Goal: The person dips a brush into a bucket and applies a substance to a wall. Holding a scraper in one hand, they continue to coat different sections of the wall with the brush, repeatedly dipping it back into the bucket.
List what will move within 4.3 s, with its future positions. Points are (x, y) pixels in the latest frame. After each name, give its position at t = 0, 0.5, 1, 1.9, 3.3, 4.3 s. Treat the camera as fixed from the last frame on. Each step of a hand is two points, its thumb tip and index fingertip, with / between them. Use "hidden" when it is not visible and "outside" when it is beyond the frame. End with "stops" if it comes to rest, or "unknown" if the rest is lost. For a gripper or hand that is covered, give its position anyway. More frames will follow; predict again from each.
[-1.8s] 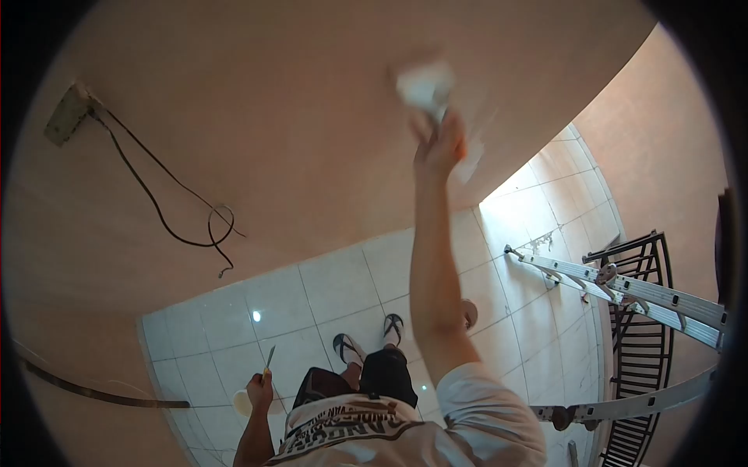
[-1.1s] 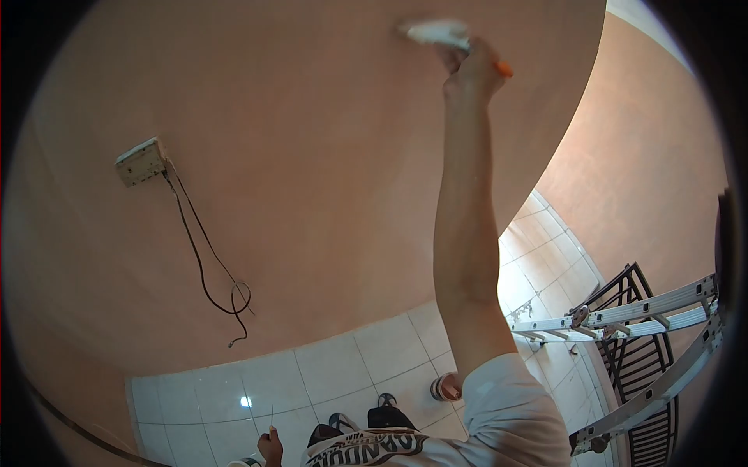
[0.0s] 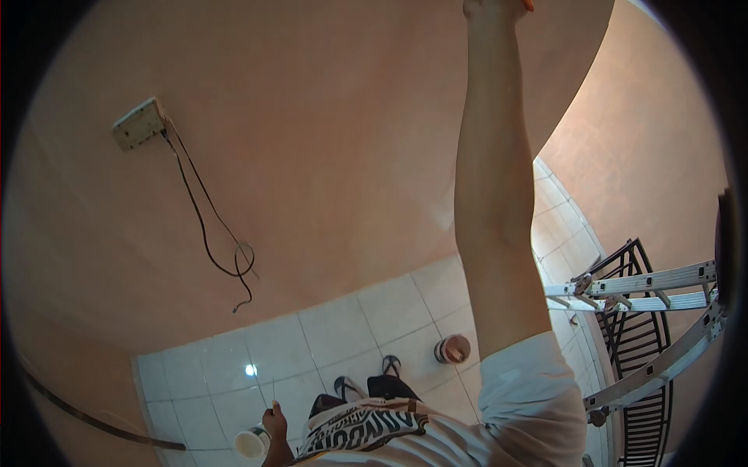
wide white paintbrush with orange handle tip: (527, 5) (402, 269) (502, 226) (466, 343) (463, 354) (564, 96)
metal scraper with wooden handle: (275, 399) (265, 408) (299, 362) (392, 365) (385, 358) (337, 317)
left hand: (276, 402)/(279, 415) (264, 410)/(263, 424) (301, 365)/(295, 379) (394, 366)/(384, 367) (387, 359)/(379, 361) (339, 318)/(330, 335)
right hand: outside (413, 268)/(412, 267) (513, 237)/(510, 235) (469, 343)/(468, 343) (467, 358)/(466, 360) (575, 115)/(571, 109)

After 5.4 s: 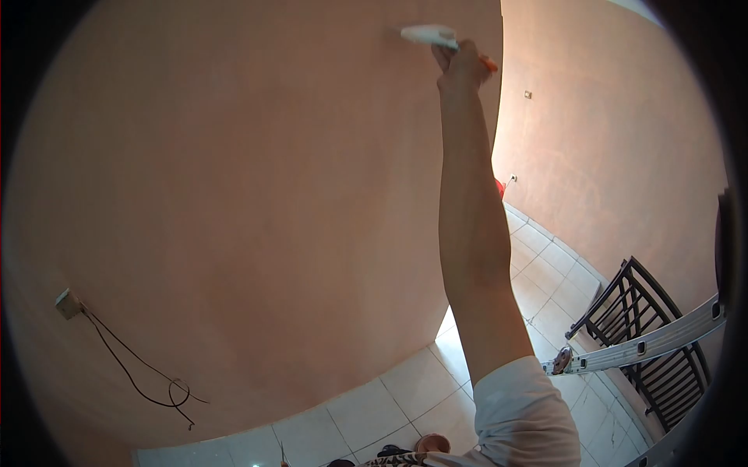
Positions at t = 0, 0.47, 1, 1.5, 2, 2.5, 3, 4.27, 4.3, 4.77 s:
wide white paintbrush with orange handle tip: (445, 41) (421, 259) (454, 35) (429, 222) (423, 37) (401, 241) (371, 84) (369, 180) (364, 147) (357, 219)
metal scraper with wooden handle: (283, 458) (281, 456) (284, 453) (282, 452) (291, 466) (273, 460) outside outside outside outside
left hand: (282, 460)/outside (281, 459)/outside (284, 453)/outside (282, 453)/outside outside (274, 461)/outside outside outside outside outside
right hand: (462, 41)/(468, 48) (432, 249)/(432, 250) (469, 35)/(475, 44) (442, 216)/(439, 216) (441, 39)/(445, 46) (411, 237)/(409, 235) (390, 85)/(392, 82) (380, 171)/(385, 166) (375, 141)/(380, 135) (373, 225)/(375, 222)

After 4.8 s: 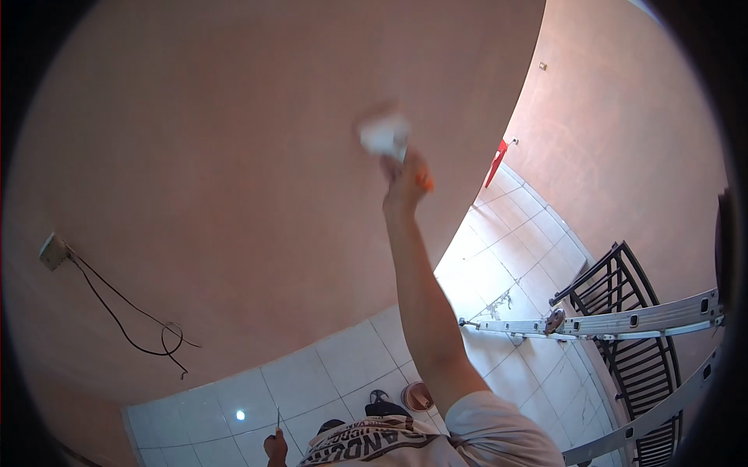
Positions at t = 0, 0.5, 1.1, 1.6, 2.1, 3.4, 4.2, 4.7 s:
wide white paintbrush with orange handle tip: (394, 144) (479, 10) (414, 120) (465, 37) outside (412, 252) (417, 244) (437, 151)
metal scraper with wooden handle: (278, 426) (262, 412) (256, 422) (259, 411) (262, 399) (287, 436) (292, 410) (287, 417)
left hand: (277, 427)/(279, 442) (262, 416)/(268, 429) (254, 423)/(261, 438) unknown
right hand: (412, 151)/(411, 149) outside (429, 114)/(427, 113) unknown

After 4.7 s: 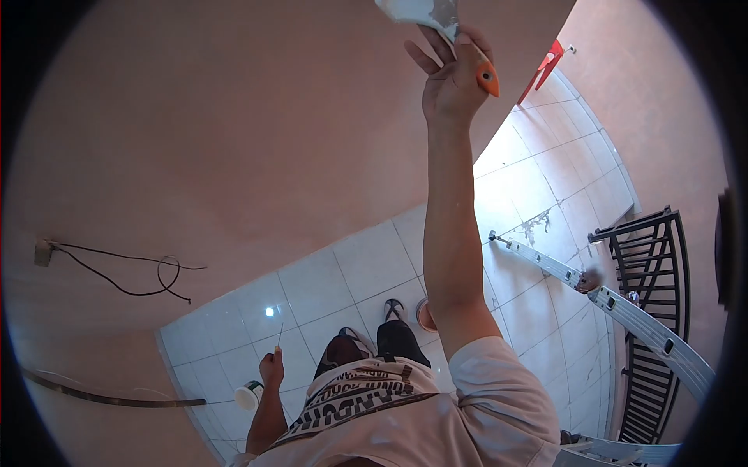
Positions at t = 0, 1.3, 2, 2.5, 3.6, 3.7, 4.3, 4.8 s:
wide white paintbrush with orange handle tip: (439, 20) (389, 128) (403, 134) (409, 143) (467, 48) (482, 26) (452, 59) (415, 164)
metal scraper with wooden handle: (278, 343) (258, 353) (254, 358) (263, 351) (280, 345) (282, 343) (280, 351) (279, 351)
left hand: (278, 349)/(277, 365) (258, 356)/(257, 370) (254, 361)/(253, 374) (264, 357)/(264, 371) (278, 351)/(278, 365) (280, 349)/(280, 363) (279, 356)/(280, 371) (278, 357)/(279, 370)
right hand: (464, 44)/(461, 35) (404, 129)/(405, 125) (414, 134)/(413, 130) (427, 150)/(424, 147) (486, 57)/(484, 51) (502, 47)/(502, 40) (473, 72)/(474, 67) (426, 160)/(425, 158)

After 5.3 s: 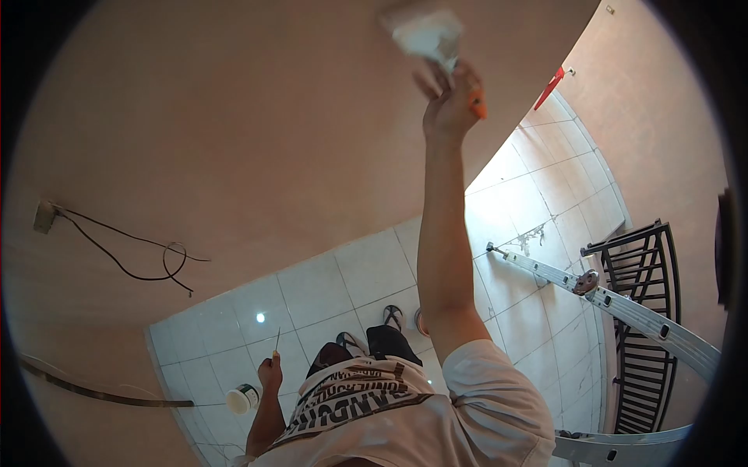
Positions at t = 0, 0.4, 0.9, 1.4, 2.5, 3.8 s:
wide white paintbrush with orange handle tip: (441, 51) (403, 169) (399, 151) (417, 90) (399, 178) (397, 182)
metal scraper with wooden handle: (276, 348) (249, 364) (248, 371) (249, 371) (258, 357) (254, 354)
left hand: (276, 354)/(276, 368) (250, 369)/(250, 383) (249, 376)/(248, 387) (249, 376)/(249, 388) (257, 362)/(255, 376) (254, 359)/(252, 373)
right hand: (457, 71)/(459, 65) (413, 168)/(414, 166) (408, 165)/(411, 162) (429, 105)/(436, 96) (405, 184)/(406, 180) (407, 189)/(410, 186)

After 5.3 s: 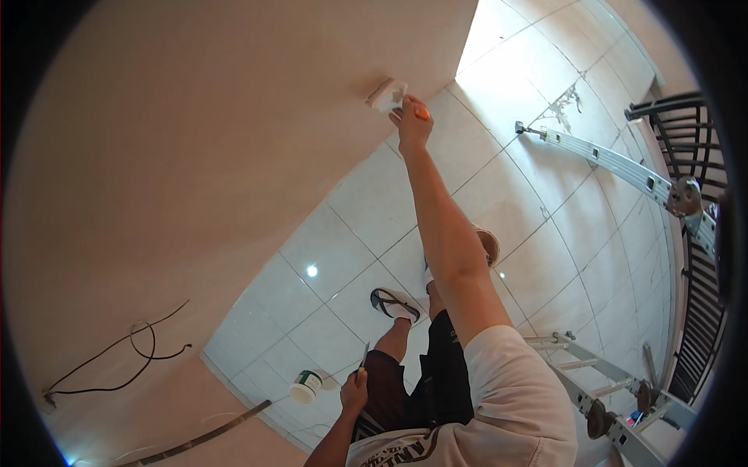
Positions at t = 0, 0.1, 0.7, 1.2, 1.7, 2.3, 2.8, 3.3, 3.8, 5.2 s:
wide white paintbrush with orange handle tip: (395, 99) (385, 87) (394, 95) outside (321, 50) (354, 49) (370, 81) (315, 8) outside (210, 27)
metal scraper with wooden handle: (362, 363) (365, 367) (362, 364) (358, 363) (349, 369) (337, 368) (338, 366) (338, 366) (333, 370) (328, 374)
left hand: (364, 372)/(360, 379) (364, 375)/(362, 384) (363, 370)/(367, 382) (357, 372)/(362, 384) (348, 377)/(355, 388) (337, 375)/(345, 387) (337, 372)/(347, 384) (338, 372)/(346, 383) (333, 376)/(342, 387) (328, 381)/(339, 390)
right hand: (408, 99)/(405, 97) (397, 81)/(394, 80) (409, 99)/(407, 96) outside (352, 30)/(348, 26) (376, 46)/(376, 42) (388, 88)/(389, 83) (349, 27)/(352, 18) outside (243, 47)/(259, 28)

